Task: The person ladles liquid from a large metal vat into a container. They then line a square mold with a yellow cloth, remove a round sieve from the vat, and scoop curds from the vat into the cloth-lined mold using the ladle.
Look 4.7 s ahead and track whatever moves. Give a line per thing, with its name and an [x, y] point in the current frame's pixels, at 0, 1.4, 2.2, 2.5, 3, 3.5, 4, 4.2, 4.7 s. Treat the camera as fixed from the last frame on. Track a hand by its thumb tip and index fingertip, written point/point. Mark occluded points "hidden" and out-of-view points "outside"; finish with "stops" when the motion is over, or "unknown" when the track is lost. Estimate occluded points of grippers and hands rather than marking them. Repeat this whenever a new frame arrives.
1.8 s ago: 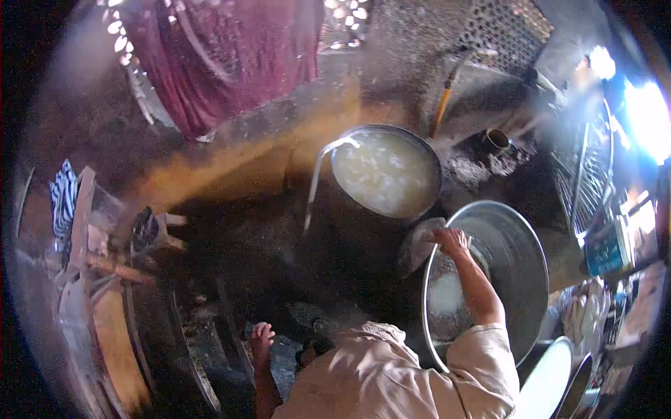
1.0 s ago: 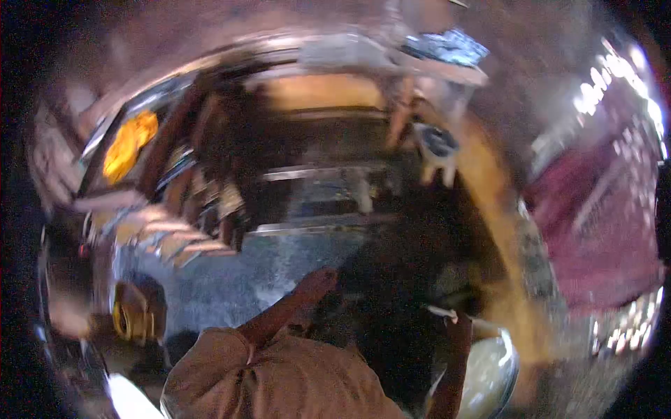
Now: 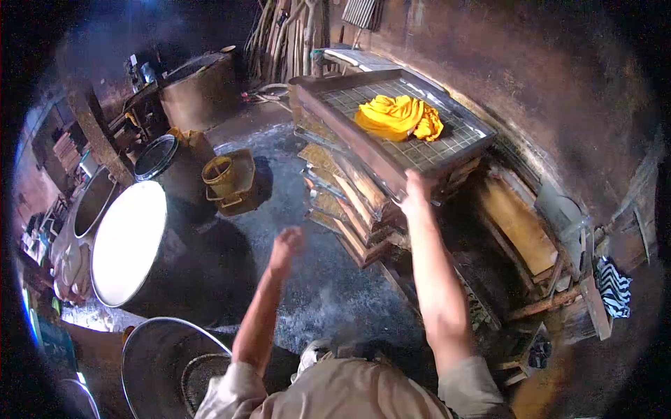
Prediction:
square wooden mold with grid base: [393, 126] [404, 251] [417, 285] [422, 279] [432, 250] stops
yellow cloth: [398, 117] [422, 264] [425, 290] [431, 283] [446, 251] [441, 182] [340, 174] [318, 157] [330, 265]
left hand: [297, 234]/[302, 231] [335, 196]/[337, 198] [374, 247]/[372, 249] [374, 247]/[374, 248] [391, 248]/[390, 252] [409, 234]/[420, 207] [349, 145]/[354, 136] [324, 104]/[333, 85] [315, 138]/[323, 132]
right hand: [407, 169]/[404, 170] [444, 334]/[439, 336] [426, 354]/[429, 355] [436, 338]/[445, 342] [427, 263]/[432, 268] [501, 163]/[513, 161] [472, 202]/[486, 230] [444, 294]/[466, 301] [430, 406]/[448, 398]

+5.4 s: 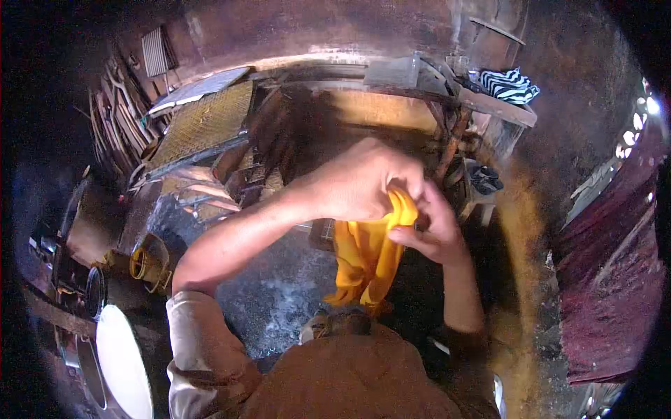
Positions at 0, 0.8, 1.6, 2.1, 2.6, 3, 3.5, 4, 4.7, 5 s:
yellow cloth: [370, 251] [263, 195] [286, 230] [286, 182] [355, 132] [365, 147] [369, 161] [370, 194] [369, 220] [369, 222]
left hand: [393, 201]/[410, 191] [113, 78]/[114, 67] [155, 204]/[151, 208] [184, 162]/[193, 153] [241, 87]/[250, 86] [289, 96]/[291, 98] [316, 119]/[317, 126] [322, 167]/[319, 171] [309, 248]/[308, 250] [301, 266]/[301, 257]
right hand: [392, 234]/[399, 183] [479, 270]/[487, 264] [583, 237]/[595, 229] [567, 172]/[556, 167] [528, 115]/[523, 111] [484, 129]/[484, 130] [448, 145]/[452, 147] [443, 184]/[443, 188] [423, 267]/[422, 272] [436, 281]/[433, 286]

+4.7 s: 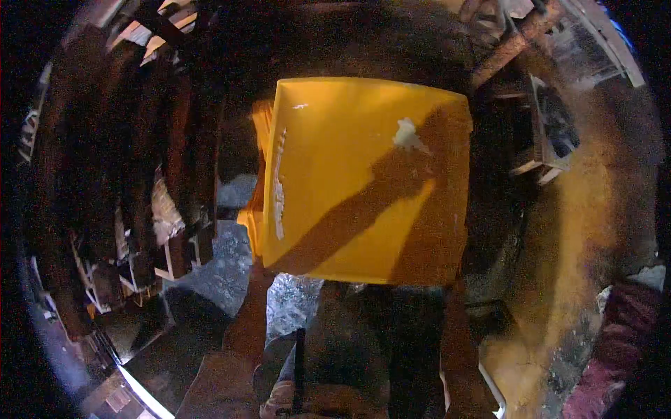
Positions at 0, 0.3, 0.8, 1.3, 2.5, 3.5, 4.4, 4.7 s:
yellow cloth: [365, 180] [365, 199] [360, 210] [406, 162] stops
round woven sieve: hidden hidden hidden hidden outside [340, 373] outside outside
left hand: [269, 264]/[271, 260] [264, 307]/[260, 294] [242, 312]/[240, 307] [373, 303]/[375, 295] outside/[360, 415] outside outside outside
right hand: [453, 271]/[449, 272] [470, 314]/[464, 312] [467, 328]/[460, 327] [402, 339]/[391, 331] outside [288, 395]/[287, 389] outside outside

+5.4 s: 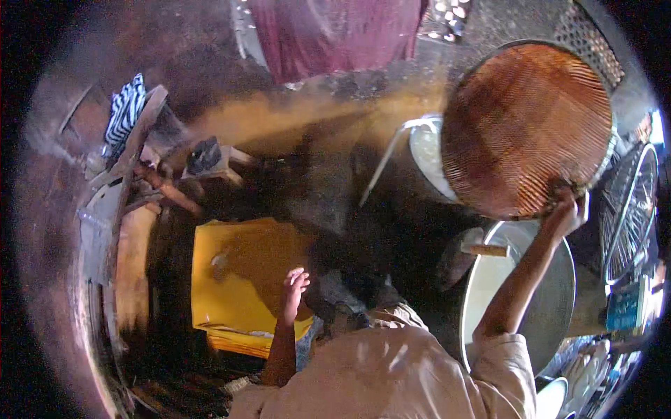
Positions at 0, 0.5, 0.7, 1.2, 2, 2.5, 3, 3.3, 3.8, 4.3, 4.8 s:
metal ladle with wooden handle: [459, 258] [459, 258] [460, 258] [461, 257] [462, 256] [467, 251] [487, 301] [484, 280] [434, 311] [463, 330] [500, 313]
round woven sieve: [526, 131] [344, 172] [331, 194] [322, 166] [323, 178] stops
left hand: [302, 274]/[302, 270] [262, 260]/[262, 262] [259, 230]/[261, 233] [259, 212]/[261, 215] [330, 278]/[328, 273] [431, 313]/[426, 310] [475, 276]/[461, 275] [473, 274]/[462, 277] [472, 273]/[463, 282] [475, 273]/[466, 277] [375, 319]/[373, 315]
right hand: [568, 188]/[571, 182] [373, 146]/[373, 154] [349, 163]/[347, 169] [344, 103]/[343, 104] [486, 261]/[487, 247] [513, 281]/[518, 266] [484, 332]/[489, 330] [500, 304]/[502, 302] [462, 326]/[461, 319] [494, 348]/[492, 346] [533, 342]/[529, 336]

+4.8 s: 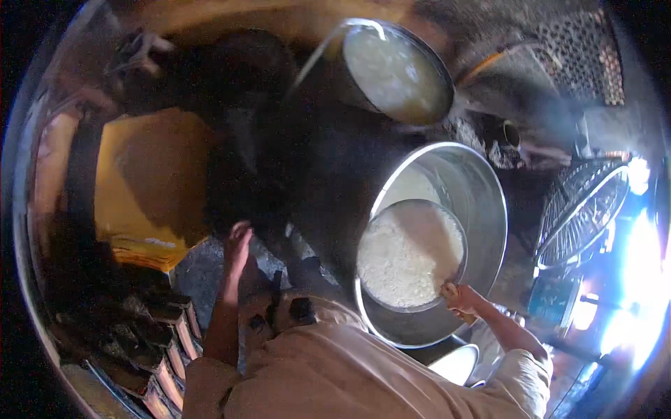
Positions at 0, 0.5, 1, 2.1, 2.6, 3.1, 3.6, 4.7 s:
metal ladle with wooden handle: [411, 256] [187, 188] [139, 184] [339, 130] [440, 264] [392, 236] [412, 233] [163, 187]
left hand: [249, 229]/[248, 223] [158, 276]/[163, 271] [164, 305]/[167, 301] [291, 225]/[291, 221] [351, 191]/[339, 188] [345, 193]/[326, 191] [346, 213]/[336, 199] [141, 295]/[147, 291]
right hand: [447, 306]/[442, 296] [211, 234]/[213, 223] [158, 216]/[162, 210] [368, 204]/[377, 190] [426, 286]/[428, 289] [381, 260]/[378, 263] [406, 274]/[406, 273] [188, 232]/[188, 224]

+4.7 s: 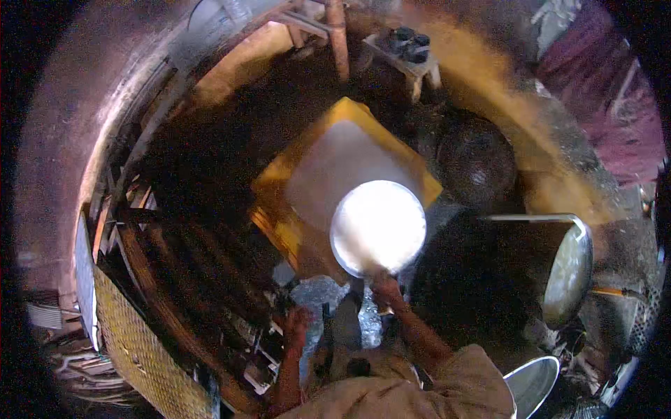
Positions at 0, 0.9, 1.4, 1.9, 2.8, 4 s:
metal ladle with wooden handle: [377, 229] [422, 188] [514, 373] [463, 396] [437, 386] [394, 239]
left hand: [302, 313]/[306, 310] [343, 322]/[343, 314] [487, 368]/[483, 363] [506, 367]/[497, 356] [505, 367]/[497, 359] [313, 314]/[316, 311]
right hand: [374, 288]/[376, 279] [415, 219]/[429, 222] [492, 400]/[492, 398] [447, 415]/[451, 416] [428, 415]/[426, 411] [388, 296]/[388, 294]

